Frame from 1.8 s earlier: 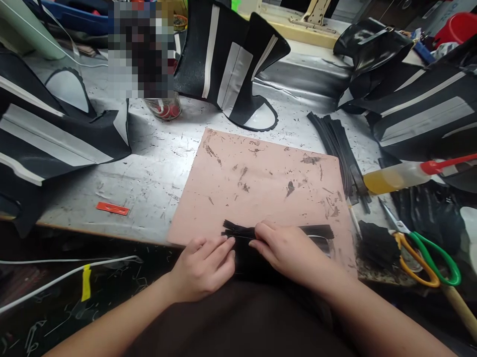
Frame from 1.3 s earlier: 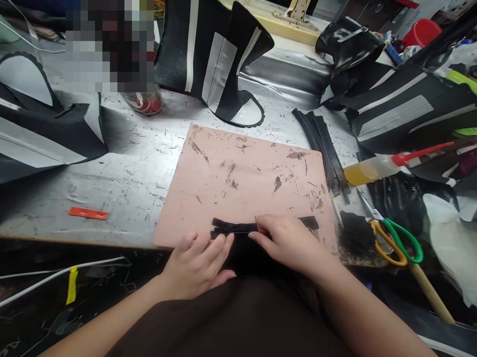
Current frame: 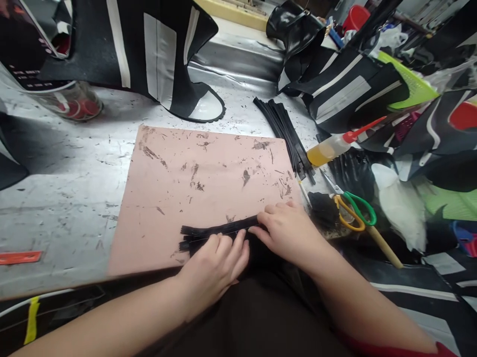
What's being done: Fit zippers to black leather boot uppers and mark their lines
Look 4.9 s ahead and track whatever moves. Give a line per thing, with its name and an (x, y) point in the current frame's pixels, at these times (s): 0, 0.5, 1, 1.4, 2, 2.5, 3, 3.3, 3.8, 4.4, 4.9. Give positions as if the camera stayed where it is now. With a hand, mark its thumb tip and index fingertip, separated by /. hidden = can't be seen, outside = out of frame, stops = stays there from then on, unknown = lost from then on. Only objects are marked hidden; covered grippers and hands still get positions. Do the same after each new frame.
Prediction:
black zipper: (234, 228) (234, 225) (231, 225) (230, 225) (234, 224) (232, 226) (232, 225) (231, 227) (226, 227) (203, 240) (224, 253)
black leather boot upper: (257, 258) (266, 255) (273, 259) (278, 259) (235, 258) (229, 259) (216, 254) (215, 256) (227, 256) (247, 252) (283, 269)
scissors with yellow and green handles: (344, 201) (344, 201) (344, 201) (344, 201) (340, 195) (323, 268) (297, 259) (295, 260) (348, 233) (358, 204) (383, 211)
left hand: (237, 271)/(246, 244) (244, 254)/(249, 242) (261, 273)/(264, 235) (274, 260)/(268, 231) (275, 235)/(277, 214) (273, 240)/(278, 221) (272, 242)/(277, 223) (272, 241)/(276, 222) (272, 236)/(281, 217) (261, 220)/(259, 203) (284, 231)/(281, 233)
right hand: (255, 227)/(264, 226) (272, 222)/(268, 210) (274, 221)/(273, 209) (278, 219)/(280, 203) (353, 208)/(347, 193) (317, 266)/(307, 244) (285, 256)/(278, 244) (281, 255)/(277, 251) (340, 233)/(344, 219) (357, 210)/(361, 200) (294, 228)/(291, 228)

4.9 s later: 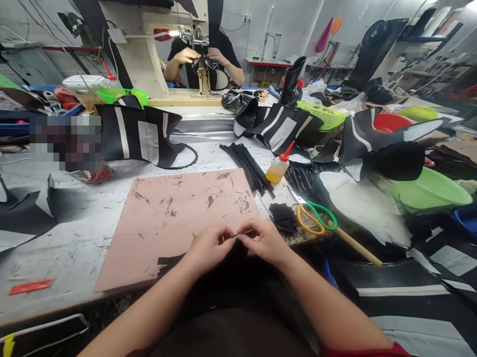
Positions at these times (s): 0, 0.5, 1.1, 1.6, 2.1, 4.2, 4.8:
black leather boot upper: (231, 273) (231, 278) (233, 274) (230, 279) (231, 278) (112, 122) (191, 224)
right hand: (238, 236)/(235, 236) (237, 237)/(239, 244) (241, 239)/(239, 243) (237, 239)/(233, 244) (238, 241)/(236, 246) (186, 164)/(197, 166) (224, 239)/(236, 239)

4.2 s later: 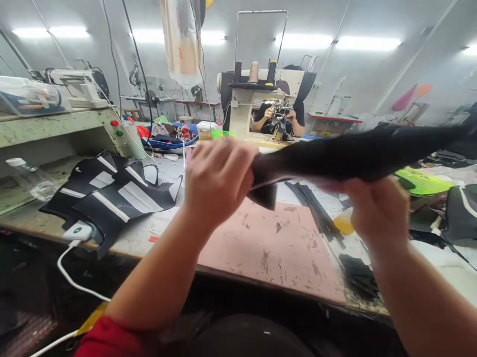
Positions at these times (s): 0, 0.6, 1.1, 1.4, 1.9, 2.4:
black leather boot upper: (328, 159) (272, 232) (275, 226) (276, 225) (279, 236) (278, 245)
left hand: (245, 169)/(255, 163) (247, 246)/(252, 244) (243, 237)/(236, 237) (251, 221)/(263, 221) (246, 276)/(251, 271) (238, 278)/(249, 272)
right hand: (336, 183)/(326, 186) (305, 254)/(315, 259) (250, 245)/(253, 248) (265, 222)/(259, 237) (249, 239)/(255, 243) (243, 247)/(244, 249)

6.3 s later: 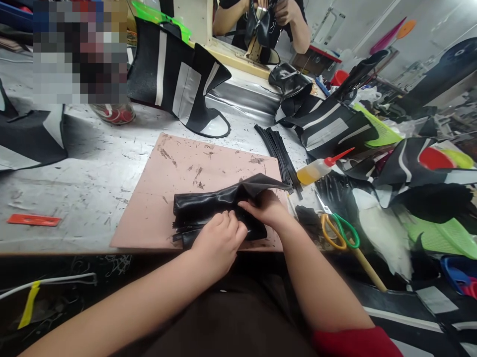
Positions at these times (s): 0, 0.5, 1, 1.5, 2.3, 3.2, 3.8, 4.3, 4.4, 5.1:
black zipper: (200, 229) (201, 227) (203, 227) (204, 224) (206, 222) (214, 223) stops
black leather boot upper: (227, 205) (226, 204) (225, 202) (223, 200) (229, 199) (233, 196) stops
white marking pen with yellow band: hidden hidden hidden hidden (290, 195) (240, 212) (230, 219) stops
left hand: (237, 249)/(239, 222) (243, 245)/(245, 220) (246, 248)/(248, 222) (249, 248)/(249, 221) (245, 258)/(256, 222) (213, 264)/(218, 239) (209, 258)/(218, 238) stops
right hand: (239, 204)/(244, 201) (252, 201)/(253, 196) (253, 199)/(250, 186) (256, 197)/(253, 183) (294, 204)/(294, 197) (225, 211)/(224, 220) (221, 217)/(220, 224) stops

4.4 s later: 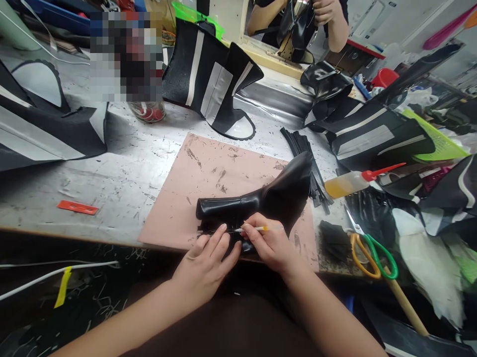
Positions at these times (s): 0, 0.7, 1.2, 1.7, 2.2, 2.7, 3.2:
white marking pen with yellow band: (253, 228) (255, 228) (262, 223) (262, 225) (263, 225) (263, 226) (266, 228)
right hand: (246, 226)/(244, 234) (248, 224)/(246, 233) (252, 218)/(249, 227) (252, 220)/(250, 230) (252, 221)/(250, 231) (252, 222)/(250, 232) (260, 222)/(256, 234)

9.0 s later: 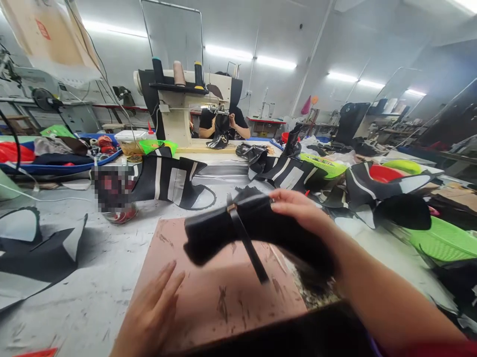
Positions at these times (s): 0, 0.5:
black leather boot upper: (257, 226) (234, 153)
right hand: (266, 202)/(262, 198) (244, 190)/(250, 185)

